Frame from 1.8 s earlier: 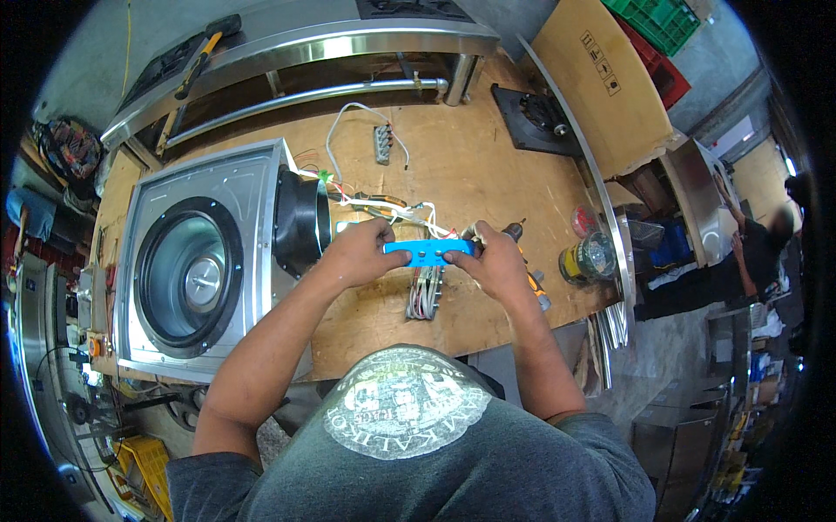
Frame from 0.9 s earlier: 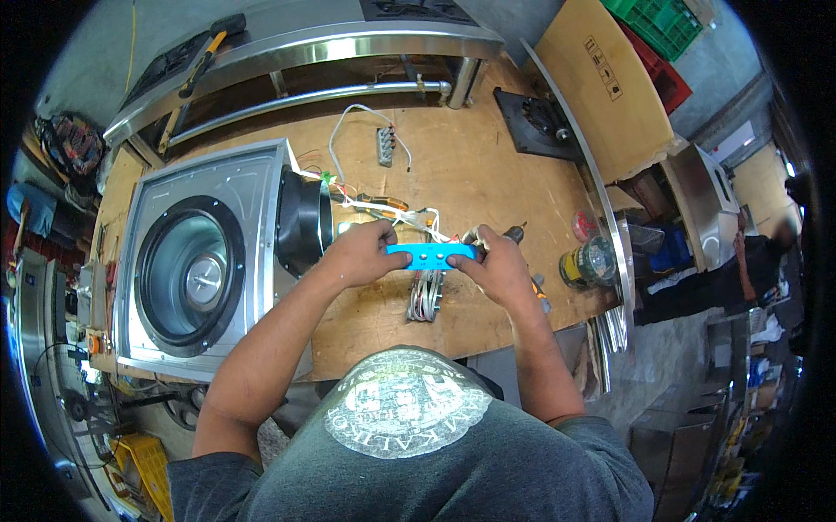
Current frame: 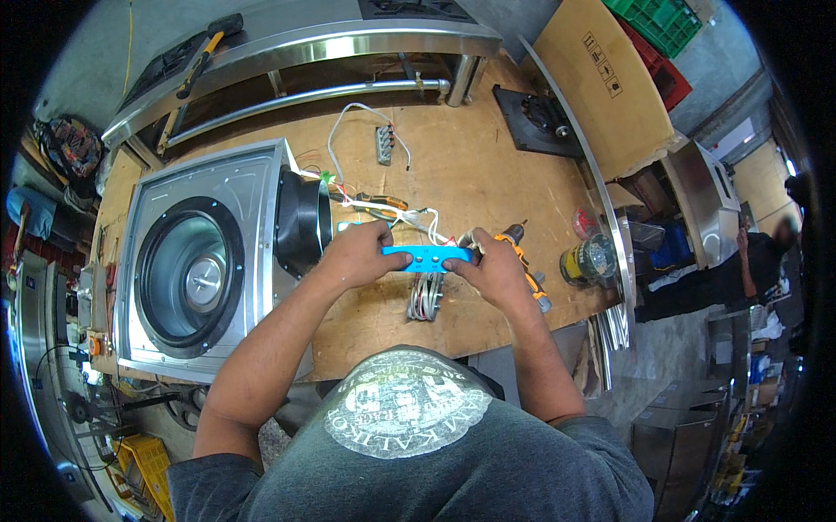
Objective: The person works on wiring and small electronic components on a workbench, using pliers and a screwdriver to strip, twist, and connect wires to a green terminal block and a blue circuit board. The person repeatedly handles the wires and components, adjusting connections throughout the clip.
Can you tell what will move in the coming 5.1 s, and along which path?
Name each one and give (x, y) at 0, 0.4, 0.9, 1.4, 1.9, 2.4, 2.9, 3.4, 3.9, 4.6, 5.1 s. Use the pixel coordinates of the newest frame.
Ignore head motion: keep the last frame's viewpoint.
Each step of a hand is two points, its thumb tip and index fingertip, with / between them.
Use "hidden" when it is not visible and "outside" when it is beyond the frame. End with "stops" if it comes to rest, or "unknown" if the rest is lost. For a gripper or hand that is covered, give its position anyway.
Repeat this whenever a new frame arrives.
blue push-button switch panel with white cable: (427, 258) (427, 260) (434, 262) (434, 263) (433, 257) (431, 256) (431, 255) (431, 256) (430, 254) (416, 245) (422, 247)
left hand: (405, 263)/(382, 250) (404, 264)/(381, 250) (413, 268)/(388, 258) (412, 270)/(388, 257) (410, 260)/(387, 251) (406, 257)/(384, 245) (408, 256)/(380, 247) (407, 256)/(382, 244) (407, 258)/(384, 245) (402, 246)/(369, 228) (396, 248)/(379, 230)

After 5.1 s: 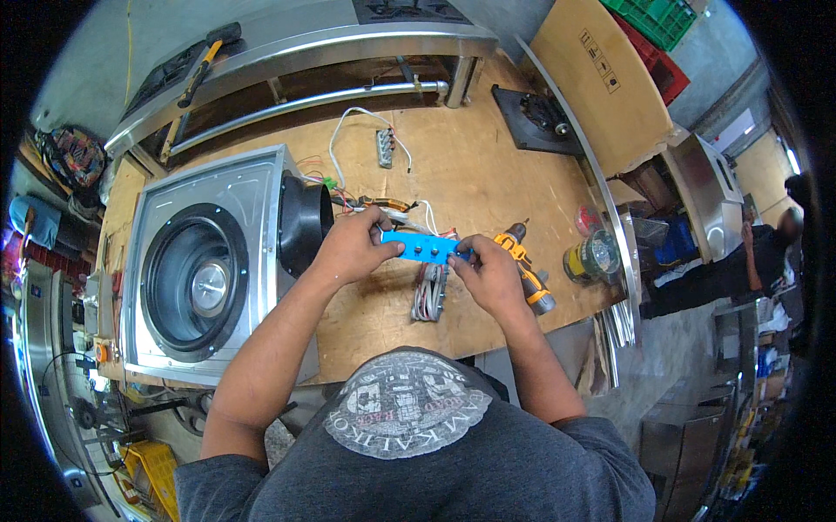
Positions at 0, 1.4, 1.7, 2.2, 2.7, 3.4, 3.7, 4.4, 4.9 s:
blue push-button switch panel with white cable: (425, 248) (484, 210) (482, 203) (485, 193) (483, 197) (475, 205) stops
blue switch panel with long white cable: (431, 294) (431, 294) (431, 294) (431, 294) (431, 294) (431, 294) (431, 294) (424, 291) (457, 303)
switch panel with short white cable: (422, 294) (422, 294) (422, 294) (422, 294) (422, 294) (422, 294) (422, 294) (411, 300) (440, 319)
blue rectangular LED lamp: hidden (371, 224) (371, 224) (371, 224) (379, 237) (390, 255) (379, 246) (373, 270) (373, 270)
left hand: (398, 250)/(381, 232) (389, 281)/(376, 262) (386, 275)/(374, 256) (386, 271)/(374, 253) (415, 203)/(411, 191) (395, 221)/(384, 218) (399, 284)/(391, 279) (419, 291)/(423, 272) (444, 297)/(443, 291)
right hand: (453, 261)/(464, 250) (508, 186)/(508, 182) (502, 177)/(504, 173) (433, 199)/(432, 195) (432, 213)/(432, 204) (457, 209)/(457, 205) (447, 222)/(446, 206) (420, 288)/(433, 256) (450, 308)/(478, 269)

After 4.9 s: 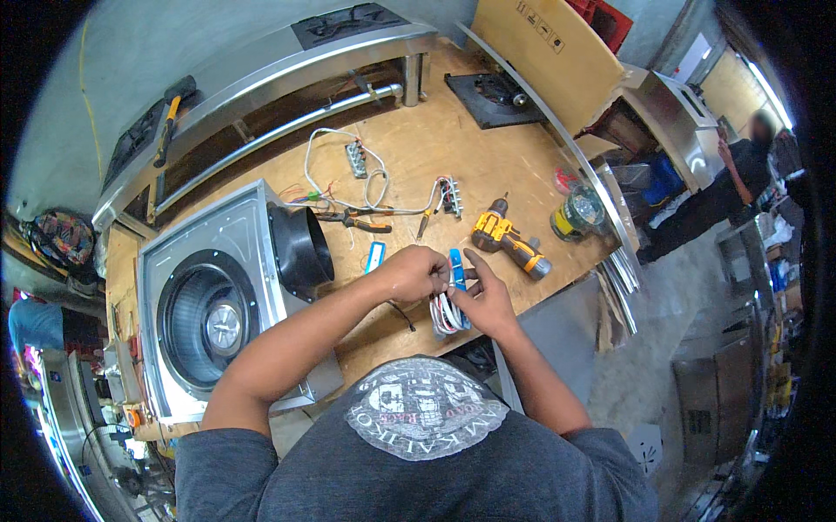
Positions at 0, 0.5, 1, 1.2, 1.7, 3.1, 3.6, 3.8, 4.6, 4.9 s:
blue switch panel with long white cable: (456, 287) (444, 267) (461, 258) (460, 251) (441, 260) (459, 223) (481, 235) (531, 212) (501, 268) (501, 229)
switch panel with short white cable: (444, 305) (431, 279) (475, 252) (476, 251) (421, 277) (438, 231) (499, 233) (554, 212) (525, 262) (523, 238)
left hand: (443, 283)/(440, 278) (409, 270)/(399, 266) (392, 216)/(393, 229) (404, 260)/(397, 255) (415, 273)/(416, 246) (417, 241)/(416, 251) (402, 228)/(400, 223) (406, 282)/(400, 272) (347, 189)/(362, 202) (338, 189)/(350, 201)
right hand: (450, 292)/(468, 250) (439, 300)/(454, 253) (467, 271)/(471, 238) (467, 263)/(473, 234) (426, 291)/(444, 253) (436, 241)/(465, 217) (495, 248)/(495, 215) (547, 217)/(544, 204) (524, 269)/(510, 241) (532, 225)/(518, 215)

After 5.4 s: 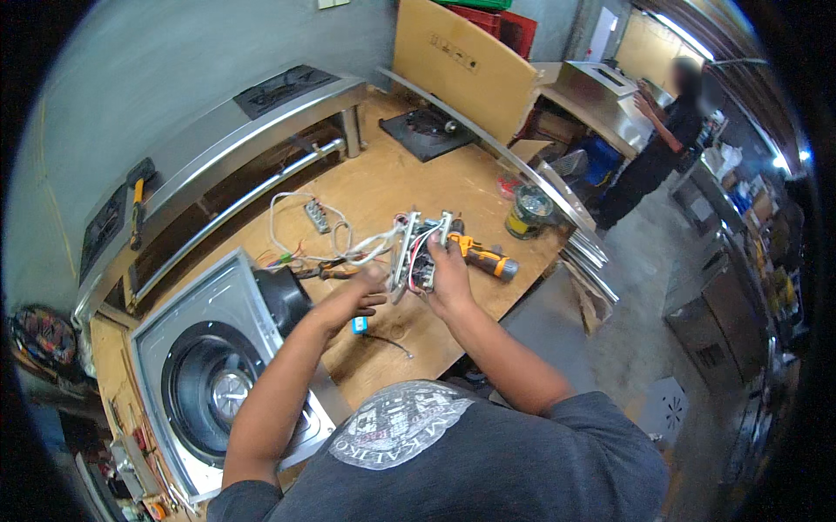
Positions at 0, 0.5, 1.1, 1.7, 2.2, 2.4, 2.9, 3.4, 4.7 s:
blue switch panel with long white cable: (406, 254) (318, 251) (202, 266) outside hidden hidden (506, 275) (462, 319) (462, 319)
switch panel with short white cable: (431, 254) (485, 236) (627, 215) (590, 163) (497, 131) (441, 168) (433, 207) stops
left hand: (371, 265)/(381, 271) (324, 237)/(338, 251) (173, 246)/(191, 248) unknown
right hand: (434, 232)/(427, 233) (492, 214)/(478, 216) (648, 211)/(634, 209) (604, 156)/(592, 157) (494, 118)/(503, 121) (433, 158)/(435, 160) (406, 307)/(390, 314) (434, 314)/(417, 308) (292, 260)/(290, 257)

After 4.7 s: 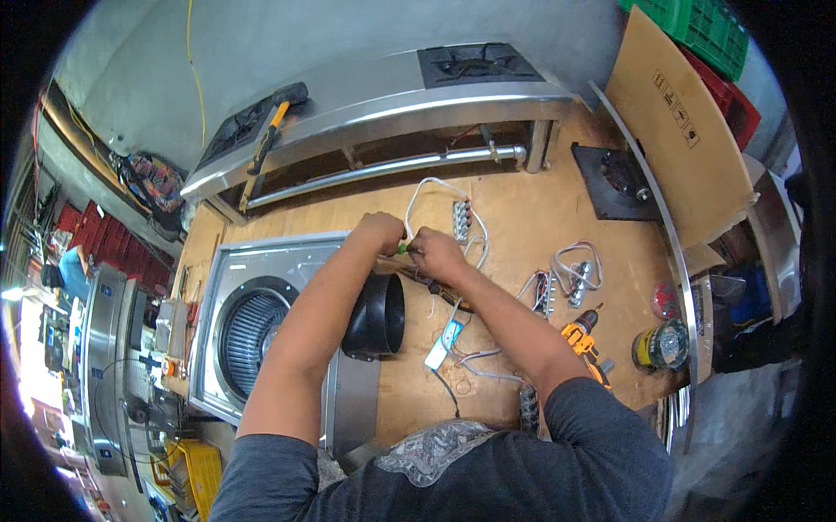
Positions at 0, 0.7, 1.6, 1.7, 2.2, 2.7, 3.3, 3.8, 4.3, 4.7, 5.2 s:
small yellow-handled screwdriver: hidden hidden hidden hidden (527, 329) (478, 310) (461, 297) (457, 304) (456, 303) (453, 316) (450, 316)
green terminal block with wires: (404, 247) (398, 247) (408, 304) (388, 314) (404, 325) (426, 335) (429, 330) (426, 326) (426, 320) (424, 325) (420, 325)
left hand: (383, 252)/(397, 242) (381, 250)/(386, 243) (405, 303)/(415, 298) (382, 298)/(392, 291) (403, 326)/(412, 306) (429, 337)/(437, 321) (433, 331)/(439, 316) (431, 328)/(436, 314) (434, 325)/(433, 313) (435, 328)/(434, 316) (429, 331)/(431, 317)
right hand: (414, 255)/(414, 250) (397, 255)/(404, 244) (498, 322)/(501, 300) (517, 325)/(515, 310) (528, 345)/(527, 329) (463, 328)/(483, 281) (447, 314)/(459, 272) (441, 318)/(456, 280) (434, 315)/(456, 285) (439, 325)/(454, 311) (443, 327)/(437, 307)

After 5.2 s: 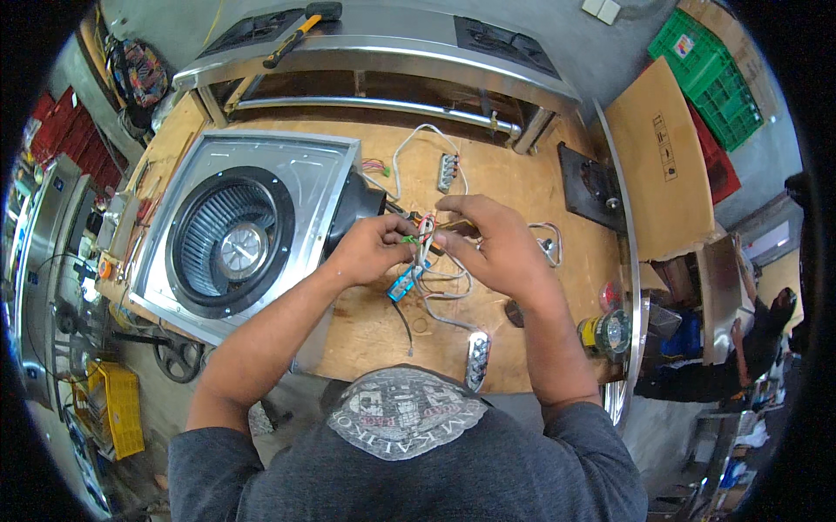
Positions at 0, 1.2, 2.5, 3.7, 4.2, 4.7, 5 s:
small yellow-handled screwdriver: (453, 227) (457, 232) (452, 245) (449, 244) (452, 233) (459, 241) (451, 242)
right hand: (446, 235)/(444, 216) (448, 239)/(462, 230) (453, 252)/(446, 235) (450, 256)/(444, 236) (462, 247)/(453, 218) (464, 250)/(455, 221) (458, 254)/(446, 232)

